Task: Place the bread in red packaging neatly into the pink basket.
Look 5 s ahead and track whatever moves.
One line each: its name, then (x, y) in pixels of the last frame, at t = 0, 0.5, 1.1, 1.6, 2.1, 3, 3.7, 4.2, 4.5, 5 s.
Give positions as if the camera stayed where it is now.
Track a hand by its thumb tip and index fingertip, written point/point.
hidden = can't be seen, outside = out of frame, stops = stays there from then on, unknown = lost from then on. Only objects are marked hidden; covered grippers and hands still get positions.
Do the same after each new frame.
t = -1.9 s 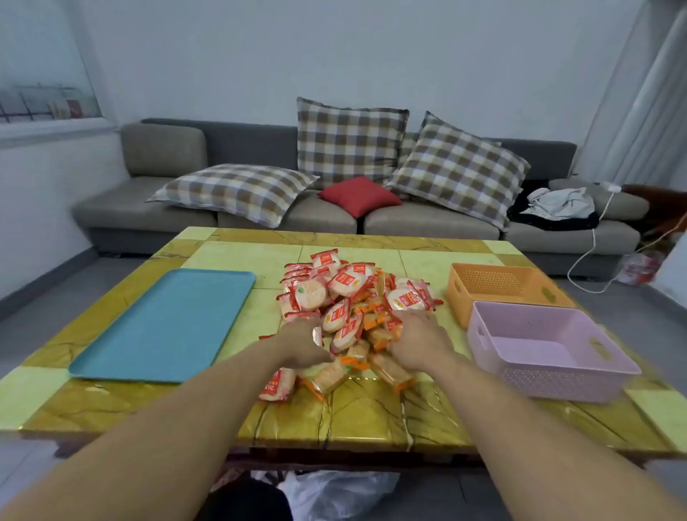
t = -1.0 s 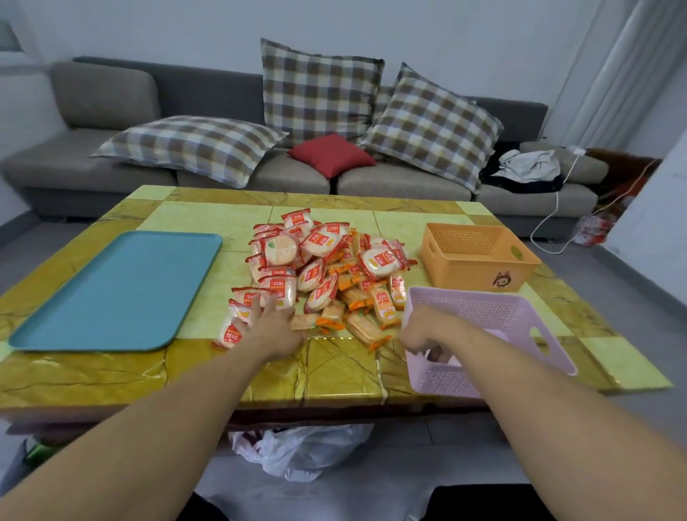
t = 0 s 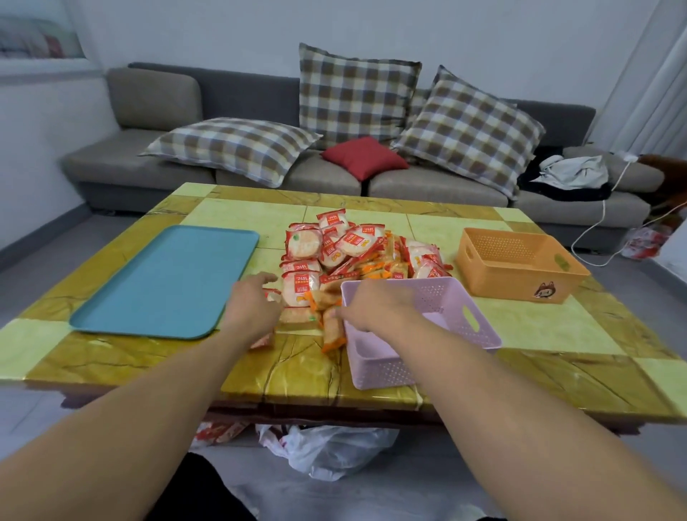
pink basket: (421, 328) (407, 339) stops
small bunch of red bread packets: (263, 320) (254, 312) (249, 297) (271, 254) (389, 313) (375, 347) stops
bunch of red bread packets: (302, 279) (296, 275) (291, 275) (312, 223) (447, 262) (415, 332) (417, 344) stops
bunch of red bread packets: hidden hidden hidden hidden (336, 246) (336, 246) (328, 242) (326, 234) stops
left hand: (272, 304)/(275, 276) (266, 324)/(251, 282) (264, 299)/(250, 282) (279, 255)/(265, 236) (400, 309)/(384, 274) (372, 333)/(370, 277) (297, 259)/(280, 238) (306, 269)/(288, 229) (278, 265)/(285, 223) (261, 226)/(261, 213)
right hand: (335, 307)/(367, 315) (299, 288)/(314, 269) (283, 291)/(303, 284) (305, 243)/(318, 222) (440, 283)/(446, 266) (400, 329)/(411, 323) (339, 250)/(338, 226) (321, 253)/(331, 205) (322, 253)/(322, 225) (317, 253)/(323, 223)

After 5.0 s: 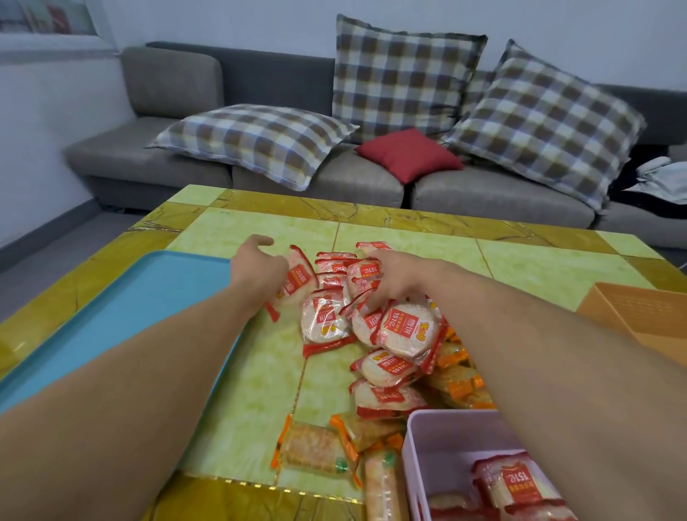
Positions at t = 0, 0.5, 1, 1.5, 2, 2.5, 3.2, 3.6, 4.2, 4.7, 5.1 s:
pink basket: (483, 471) (483, 471) (483, 471) (483, 471) (483, 471) (483, 471) outside outside outside outside outside
bunch of red bread packets: (320, 301) (321, 303) (326, 317) (327, 296) (424, 337) outside hidden hidden hidden hidden hidden
bunch of red bread packets: (368, 288) (366, 290) (373, 306) (379, 292) (554, 338) outside hidden hidden hidden hidden hidden
red bread packet: hidden hidden hidden hidden hidden hidden (560, 495) (461, 477) (433, 441) (451, 415) (437, 425)
left hand: (270, 269)/(273, 244) (332, 322)/(342, 252) (344, 337)/(328, 276) (340, 323)/(322, 245) (482, 367)/(396, 271) outside/(514, 418) (529, 487)/(486, 442) (435, 446)/(438, 394) (408, 410)/(406, 369) (447, 410)/(431, 388) (430, 400)/(432, 377)
right hand: (357, 319)/(364, 260) (365, 320)/(364, 256) (379, 336)/(366, 275) (376, 328)/(370, 264) (546, 317)/(605, 280) outside/(622, 457) outside/(636, 471) (554, 440)/(500, 409) (442, 442)/(427, 396) (477, 408)/(494, 404) (500, 465)/(506, 428)

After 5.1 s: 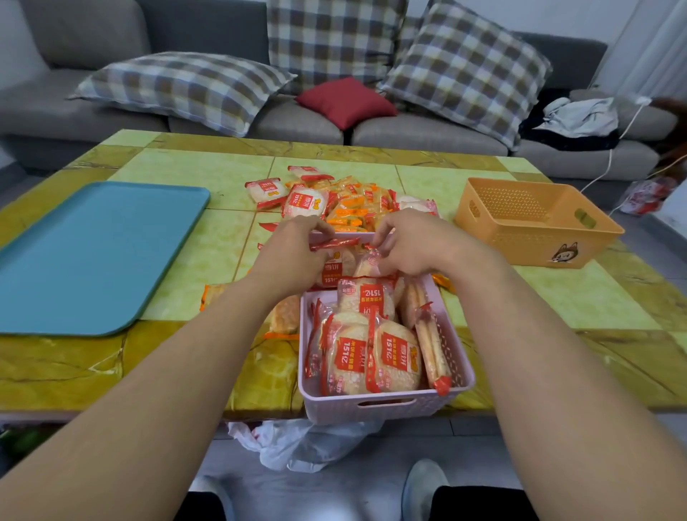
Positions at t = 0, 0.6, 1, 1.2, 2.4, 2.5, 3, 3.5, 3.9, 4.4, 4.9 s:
red bread packet: (371, 263) (383, 217) (370, 253) (372, 255) (375, 265) (371, 263) (376, 269) stops
red bread packet: (366, 298) (366, 298) (366, 298) (366, 298) (366, 298) (366, 298) (366, 298) (361, 285) (341, 243) (334, 274) (332, 270)
red bread packet: hidden hidden hidden hidden hidden hidden hidden hidden (366, 308) (362, 307) (353, 291)
left hand: (329, 249)/(331, 234) (349, 229)/(345, 228) (360, 250)/(356, 236) (368, 254)/(362, 239) (315, 260)/(338, 239) (316, 257)/(335, 246) (310, 260)/(333, 247) (342, 223)/(340, 248) (344, 235)/(321, 238) (317, 260)/(328, 239) (313, 259)/(324, 244)
right hand: (369, 273)/(372, 248) (396, 214)/(392, 192) (379, 250)/(382, 205) (367, 265)/(362, 234) (404, 256)/(379, 249) (399, 261)/(381, 256) (389, 268)/(378, 275) (366, 283)/(374, 267) (367, 265)/(376, 247) (392, 302)/(373, 290) (369, 294)/(365, 278)

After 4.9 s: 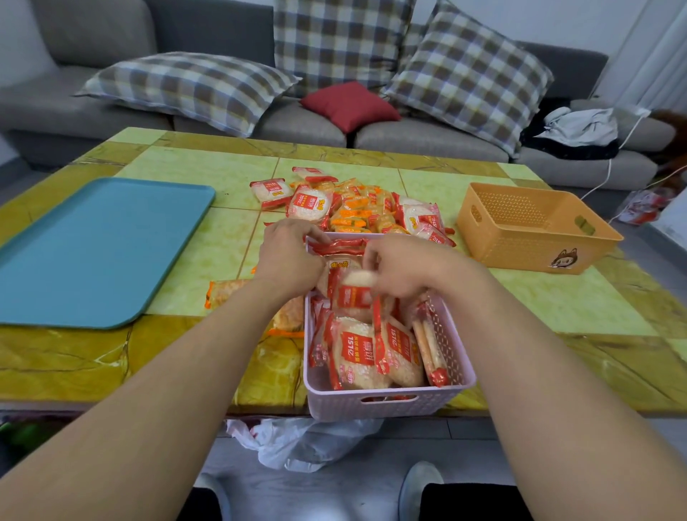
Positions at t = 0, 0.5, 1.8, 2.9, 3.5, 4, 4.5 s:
red bread packet: (356, 290) (388, 244) (383, 275) hidden (383, 275) (383, 275) hidden
red bread packet: hidden (344, 317) (344, 317) (339, 283) (345, 290) stops
red bread packet: (414, 300) (414, 300) (414, 300) hidden (411, 296) (411, 303) (391, 281)
left hand: (318, 258)/(329, 243) (316, 256)/(331, 235) (314, 256)/(331, 243) (307, 243)/(328, 241) (338, 282)/(332, 227) (328, 279)/(333, 224) (330, 280)/(332, 224)
right hand: (373, 294)/(368, 278) (387, 245)/(386, 222) (406, 256)/(389, 247) (357, 271)/(334, 254) (425, 291)/(407, 269) (426, 291)/(398, 284) (378, 264)/(403, 271)

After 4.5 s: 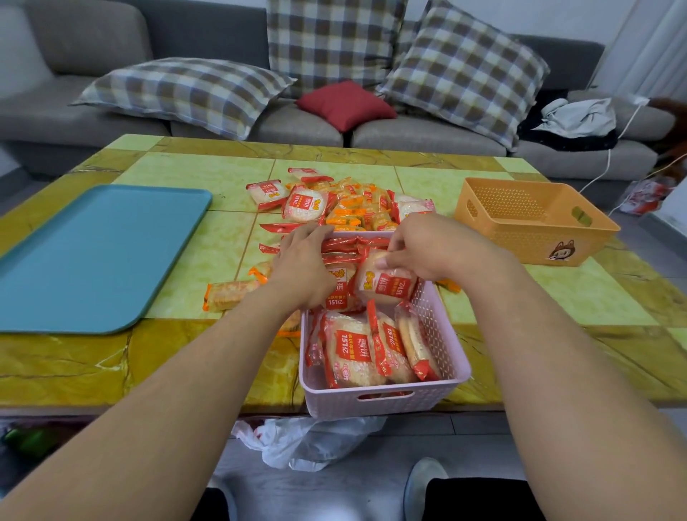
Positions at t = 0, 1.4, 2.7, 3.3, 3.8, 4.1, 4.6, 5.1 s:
red bread packet: (391, 346) (391, 346) (377, 310) (347, 235) (337, 296) stops
red bread packet: (352, 350) (352, 350) (352, 350) (352, 350) (340, 358) (343, 354) (403, 263) (389, 286)
left hand: (326, 279)/(327, 224) (321, 280)/(331, 217) (346, 227)/(339, 225) (335, 219)/(326, 228) (335, 282)/(338, 263) (337, 290)/(340, 247) (333, 300)/(331, 221) (325, 296)/(331, 222)
right hand: (373, 262)/(397, 268) (396, 265)/(382, 257) (369, 291)/(369, 273) (368, 268)/(377, 242) (346, 350)/(362, 334) (351, 345)/(362, 324) (399, 245)/(385, 226) (386, 278)/(370, 251)

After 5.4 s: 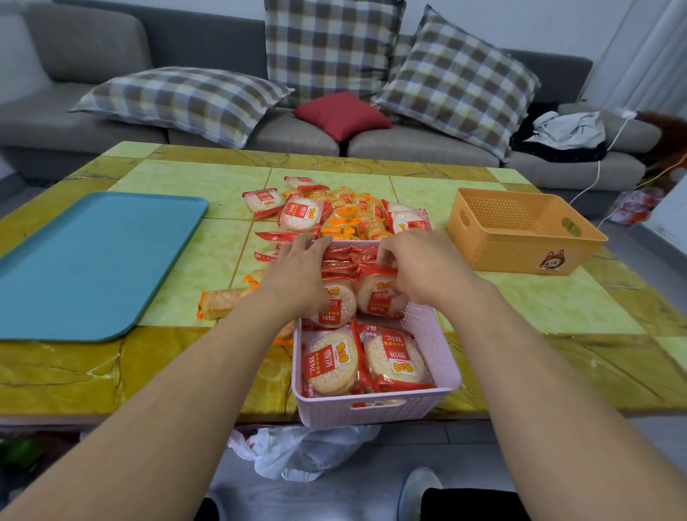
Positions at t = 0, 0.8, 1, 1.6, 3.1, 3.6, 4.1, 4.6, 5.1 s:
red bread packet: (334, 303) (333, 303) (332, 304) (316, 300) hidden hidden hidden hidden hidden
red bread packet: (381, 293) (379, 305) (379, 308) hidden (376, 309) (376, 309) hidden hidden hidden
red bread packet: (332, 362) (332, 362) (332, 362) (339, 325) (332, 315) stops
red bread packet: (395, 358) (395, 358) (395, 358) (395, 358) (401, 360) (389, 273) (382, 304) (381, 311) (383, 296)
left hand: (321, 303)/(325, 231) (326, 300)/(327, 230) (339, 301)/(327, 234) (302, 228)/(300, 212) (329, 304)/(339, 236) (333, 305)/(339, 240) stops
right hand: (395, 283)/(377, 265) (379, 287)/(379, 277) (366, 298)/(376, 292) (335, 313)/(342, 298) (403, 380)/(378, 343) (396, 273)/(397, 252) (397, 297)/(378, 274) (386, 309)/(378, 301) (376, 391)/(366, 349)

